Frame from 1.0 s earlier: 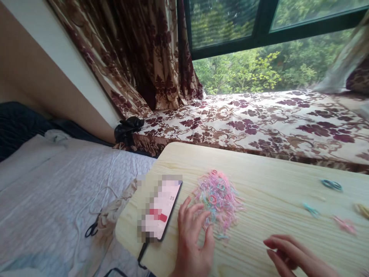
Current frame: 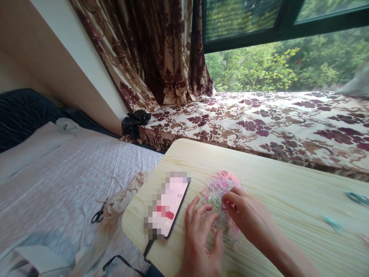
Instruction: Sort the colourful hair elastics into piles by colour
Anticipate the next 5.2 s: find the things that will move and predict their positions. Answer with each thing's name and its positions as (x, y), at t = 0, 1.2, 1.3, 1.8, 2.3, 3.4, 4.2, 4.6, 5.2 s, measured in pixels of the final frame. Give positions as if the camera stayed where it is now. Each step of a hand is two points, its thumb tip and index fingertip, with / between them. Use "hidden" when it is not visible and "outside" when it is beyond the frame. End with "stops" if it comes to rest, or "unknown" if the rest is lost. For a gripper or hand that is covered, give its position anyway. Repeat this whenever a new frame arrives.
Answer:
coral red hair tie: (225, 202) (243, 207) (243, 208) (288, 240) outside outside stops
left hand: (212, 227)/(220, 216) (213, 227)/(221, 217) (213, 228)/(222, 218) (215, 227)/(221, 219) (217, 229)/(222, 221) (213, 228)/(222, 218) (210, 227)/(210, 205) (211, 227)/(212, 206) (213, 229)/(220, 217)
right hand: (227, 200)/(223, 207) (242, 202)/(239, 206) (244, 201)/(240, 205) (293, 237)/(283, 239) outside unknown

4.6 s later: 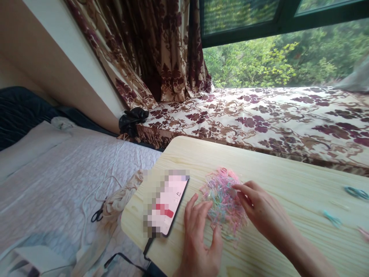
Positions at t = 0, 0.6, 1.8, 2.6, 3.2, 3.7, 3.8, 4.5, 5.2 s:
small lilac elastic: hidden hidden (247, 254) outside outside outside stops
left hand: (211, 224)/(212, 203) (213, 227)/(220, 215) (221, 241)/(232, 235) (231, 233)/(244, 230) (248, 239)/(262, 239) (234, 229)/(246, 228) (232, 229)/(243, 227) (220, 234)/(233, 228) (219, 233)/(231, 226)
right hand: (238, 192)/(230, 189) (247, 234)/(238, 230) (260, 256)/(257, 257) outside outside outside outside (247, 234)/(242, 233) (250, 231)/(247, 241)

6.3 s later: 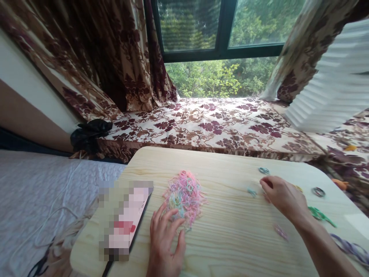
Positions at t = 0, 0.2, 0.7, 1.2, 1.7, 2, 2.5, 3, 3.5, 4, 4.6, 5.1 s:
small turquoise elastic: hidden hidden hidden hidden (188, 229) (188, 236) (192, 235) (238, 212) (252, 192) (248, 191) stops
left hand: (177, 228)/(184, 221) (177, 228)/(184, 221) (175, 228)/(184, 220) (173, 230)/(182, 218) (170, 229)/(179, 214) (171, 228)/(179, 215) (177, 231)/(184, 212) (175, 229)/(181, 214) (174, 228)/(180, 214) (173, 228)/(180, 214) (169, 227)/(178, 213) (170, 227)/(178, 213)
right hand: (261, 180)/(260, 185) (263, 180)/(261, 185) (231, 206)/(231, 211) (208, 215)/(207, 221) (194, 231)/(190, 235) (196, 232)/(192, 236) (197, 229)/(198, 244) (238, 212)/(239, 219) (255, 191)/(257, 197) (252, 197)/(254, 202) (201, 230)/(201, 239) (204, 222)/(201, 223)

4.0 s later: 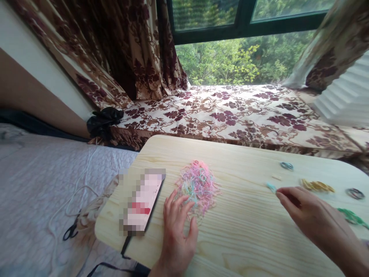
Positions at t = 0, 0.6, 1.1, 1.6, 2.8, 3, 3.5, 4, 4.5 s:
small pale yellow elastic: hidden hidden hidden hidden (216, 204) (220, 208) (220, 208) (224, 208) (235, 210)
right hand: (276, 193)/(275, 198) (217, 221)/(216, 229) (220, 213)/(217, 213) (218, 210)/(215, 209) (223, 212)/(218, 213) (235, 215)/(230, 211) (226, 207)/(220, 202) (223, 205)/(227, 216) (234, 208)/(237, 217)

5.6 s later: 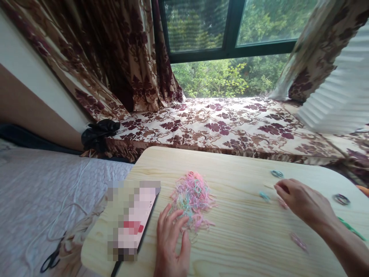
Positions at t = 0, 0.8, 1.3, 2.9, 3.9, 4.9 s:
small pale yellow elastic: hidden hidden hidden (248, 213) hidden (263, 179)
right hand: (277, 185)/(279, 194) (277, 183)/(276, 193) (244, 214)/(248, 216) (249, 214)/(250, 221) unknown

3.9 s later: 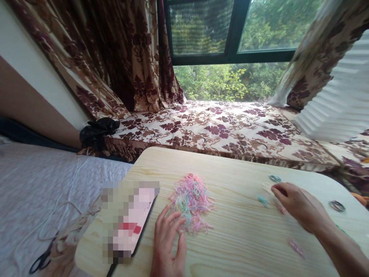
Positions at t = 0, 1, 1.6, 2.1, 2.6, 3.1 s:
small pink elastic: hidden hidden hidden (201, 196) (196, 194) (209, 198)

